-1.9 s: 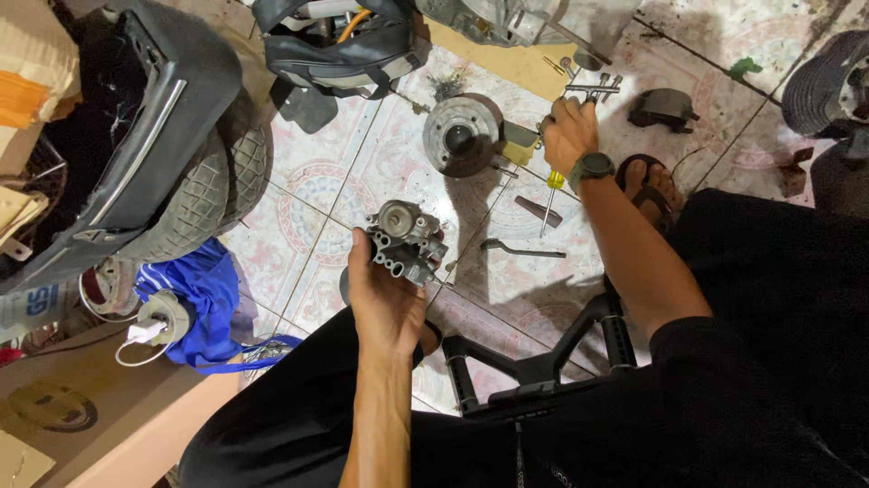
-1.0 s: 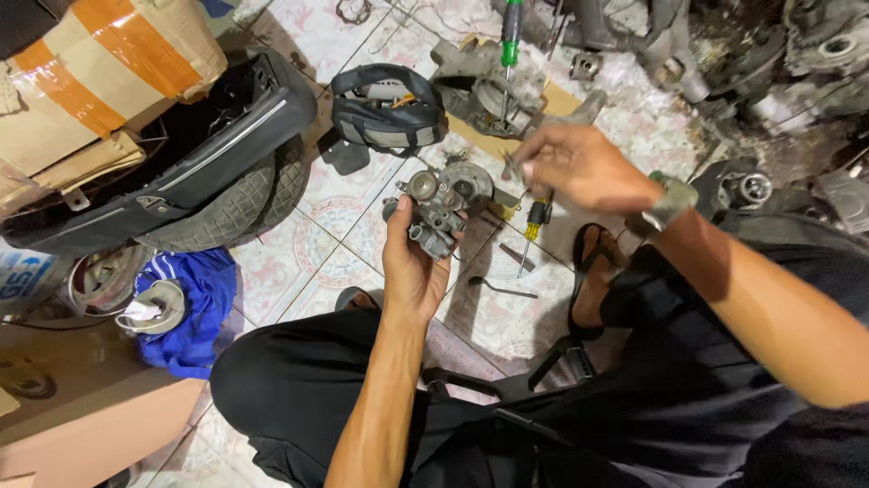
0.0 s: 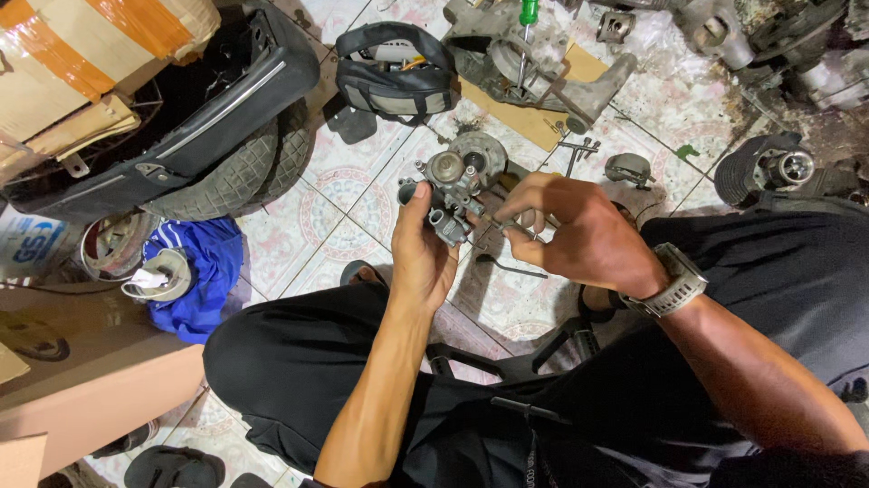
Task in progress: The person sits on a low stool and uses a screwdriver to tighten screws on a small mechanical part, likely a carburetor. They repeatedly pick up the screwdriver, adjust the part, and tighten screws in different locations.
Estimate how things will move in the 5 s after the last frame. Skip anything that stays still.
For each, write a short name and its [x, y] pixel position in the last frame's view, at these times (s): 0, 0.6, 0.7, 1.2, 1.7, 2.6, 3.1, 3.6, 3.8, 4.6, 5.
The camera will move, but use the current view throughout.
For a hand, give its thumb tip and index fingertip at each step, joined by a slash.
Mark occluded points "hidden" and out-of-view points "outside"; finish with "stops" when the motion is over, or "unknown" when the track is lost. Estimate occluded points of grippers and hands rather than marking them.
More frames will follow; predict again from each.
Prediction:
grey metal carburetor: [445, 197] [432, 193] [430, 192] [440, 195] [445, 195] [442, 195] [443, 197] [450, 202] [445, 199] [427, 196] [430, 199]
small metal screw with spring: [494, 222] [485, 215] [490, 219] [485, 222] [489, 225] [490, 218] [489, 223] [486, 218] [484, 216] stops
left hand: [425, 185]/[442, 182] [412, 179]/[430, 176] [411, 178]/[429, 176] [422, 180]/[444, 181] [423, 177]/[443, 179] [417, 179]/[435, 186] [419, 181]/[434, 193] [434, 175]/[440, 193] [420, 180]/[432, 197] [406, 193]/[410, 199] [415, 208]/[413, 194]
right hand: [510, 231]/[499, 221] [512, 222]/[485, 212] [515, 222]/[487, 209] [501, 219]/[488, 216] [501, 213]/[489, 221] [504, 215]/[504, 221] [504, 224]/[495, 226] [531, 235]/[505, 236] [506, 213]/[495, 219] [499, 210]/[495, 217] [499, 210]/[499, 225]

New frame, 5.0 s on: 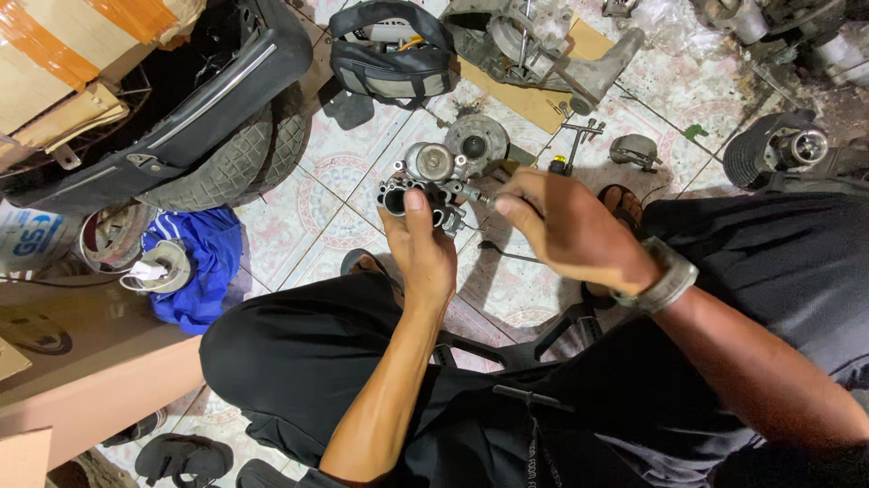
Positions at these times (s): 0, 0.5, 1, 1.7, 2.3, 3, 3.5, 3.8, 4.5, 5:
grey metal carburetor: [426, 187] [431, 191] [430, 188] [439, 184] [439, 185] [438, 186] [439, 187] [441, 188] stops
left hand: [411, 196]/[409, 182] [430, 202]/[407, 178] [421, 197]/[413, 180] [409, 191]/[441, 172] [407, 192]/[437, 168] [406, 194]/[443, 162] [406, 193]/[443, 165] [408, 195]/[442, 166] [411, 192]/[448, 164] [413, 189]/[454, 169]
right hand: [499, 197]/[498, 213] [498, 194]/[496, 210] [498, 194]/[494, 201] [533, 168]/[514, 156] [491, 205]/[493, 187] [480, 205]/[484, 183] [478, 203]/[491, 186] stops

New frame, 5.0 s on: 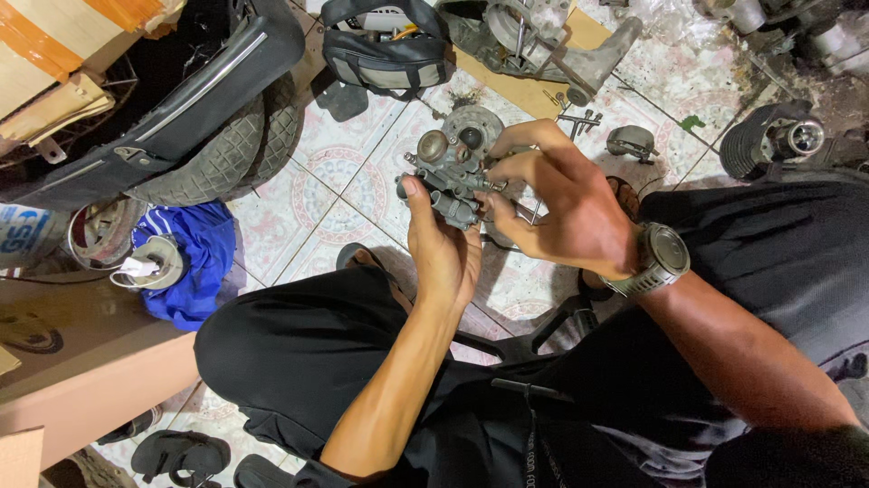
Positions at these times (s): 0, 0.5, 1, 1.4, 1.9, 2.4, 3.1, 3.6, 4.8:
grey metal carburetor: [444, 179] [446, 179] [422, 173] [418, 180] [424, 186] [449, 187] [450, 187] [450, 186] [462, 192]
yellow and black screwdriver: [545, 184] [545, 184] [545, 184] [558, 166] [643, 50] hidden [593, 242] [559, 234] [502, 224]
left hand: [410, 182]/[451, 161] [410, 183]/[447, 155] [375, 164]/[415, 150] [365, 164]/[412, 158] [390, 181]/[425, 157] [409, 178]/[464, 164] [408, 176]/[458, 172] [408, 175]/[457, 173] [427, 181]/[472, 184]
right hand: [484, 197]/[493, 176] [482, 190]/[497, 174] [542, 156]/[554, 162] [541, 186]/[562, 185] [597, 67]/[612, 58] [648, 127]/[691, 66] [572, 235]/[570, 172] [551, 236]/[548, 174] [510, 213]/[500, 188]

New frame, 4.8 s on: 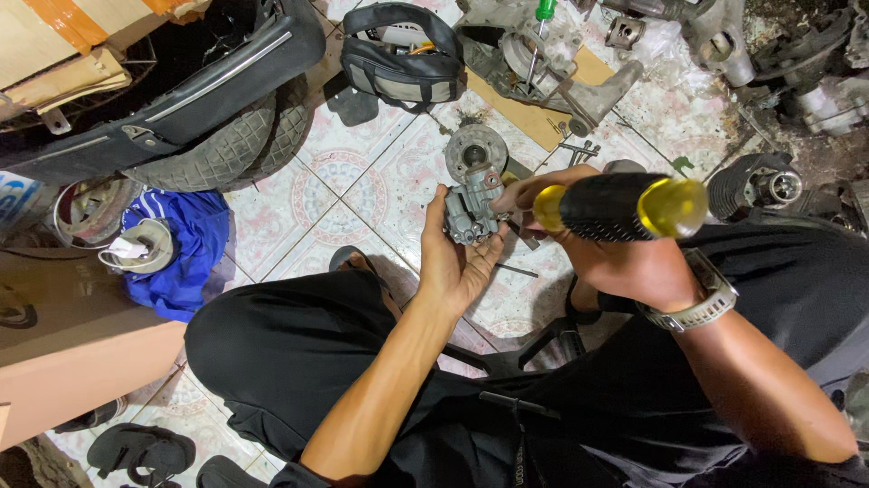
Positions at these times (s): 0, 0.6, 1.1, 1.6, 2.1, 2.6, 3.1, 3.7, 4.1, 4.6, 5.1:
yellow and black screwdriver: [591, 207] [572, 219] [578, 229] [612, 201] [604, 217] [611, 219] [597, 225] [633, 227] [622, 236] [603, 246] [594, 219]
right hand: [530, 223]/[523, 199] [545, 227]/[528, 193] [532, 239]/[519, 234] [543, 213]/[533, 184] [530, 215]/[524, 199] [535, 211]/[523, 213] [537, 214]/[517, 214] [539, 219]/[542, 216] [540, 245]/[542, 224] [552, 252]/[576, 212] [540, 240]/[553, 194]

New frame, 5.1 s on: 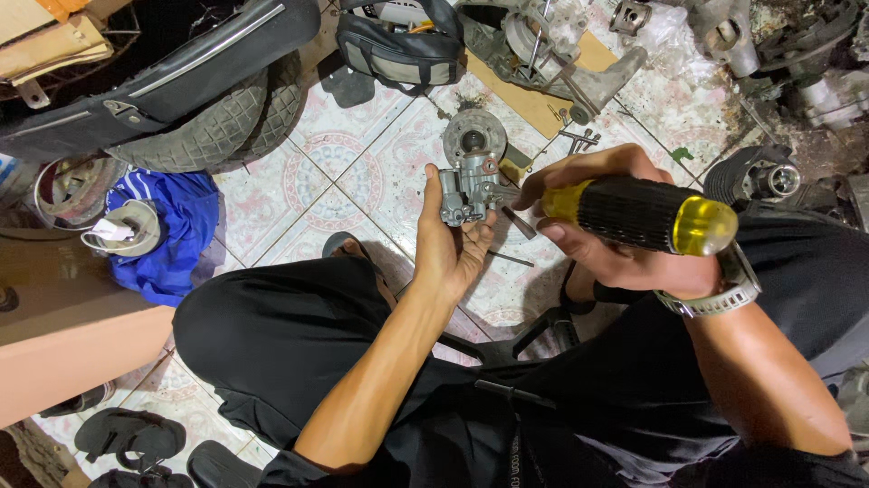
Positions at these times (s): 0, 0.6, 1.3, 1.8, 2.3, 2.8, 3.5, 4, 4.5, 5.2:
yellow and black screwdriver: [608, 209] [599, 199] [587, 204] [581, 209] [585, 207] [582, 199] [581, 201] [574, 203] [583, 208] [575, 201]
right hand: [549, 230]/[565, 182] [545, 229]/[559, 176] [558, 224]/[566, 200] [544, 231]/[577, 186] [537, 235]/[597, 158] [557, 211]/[556, 172] [545, 213]/[557, 179] [540, 228]/[575, 168] [560, 215]/[553, 166] [540, 230]/[577, 155]

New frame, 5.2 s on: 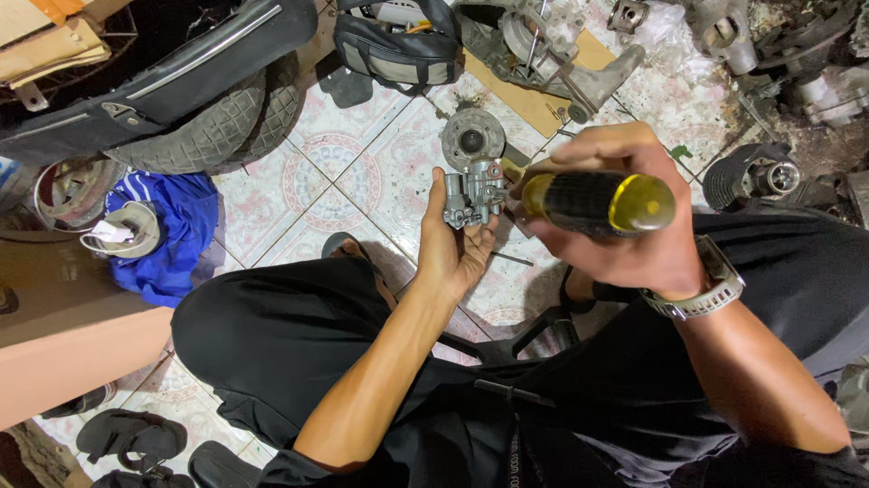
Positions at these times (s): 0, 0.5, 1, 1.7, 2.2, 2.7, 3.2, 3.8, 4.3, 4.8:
grey metal carburetor: [472, 194] [469, 191] [473, 193] [468, 188] [457, 185] [459, 185] [459, 184] [447, 177] [415, 156] [402, 163]
yellow and black screwdriver: [570, 199] [584, 202] [575, 188] [577, 201] [598, 190] [589, 189] [582, 191] [591, 196] [582, 183] [545, 210]
left hand: [438, 173]/[482, 186] [435, 171]/[478, 187] [440, 172]/[480, 189] [434, 169]/[472, 183] [419, 168]/[462, 180] [421, 170]/[462, 181] [424, 168]/[460, 176] [409, 166]/[449, 168] [378, 160]/[409, 134] [363, 149]/[391, 135]
right hand: [536, 228]/[571, 152] [549, 223]/[566, 155] [553, 211]/[559, 161] [532, 227]/[576, 189] [556, 219]/[573, 169] [556, 221]/[557, 165] [541, 213]/[569, 165] [534, 213]/[577, 171] [564, 206]/[644, 158] [548, 251]/[608, 207]

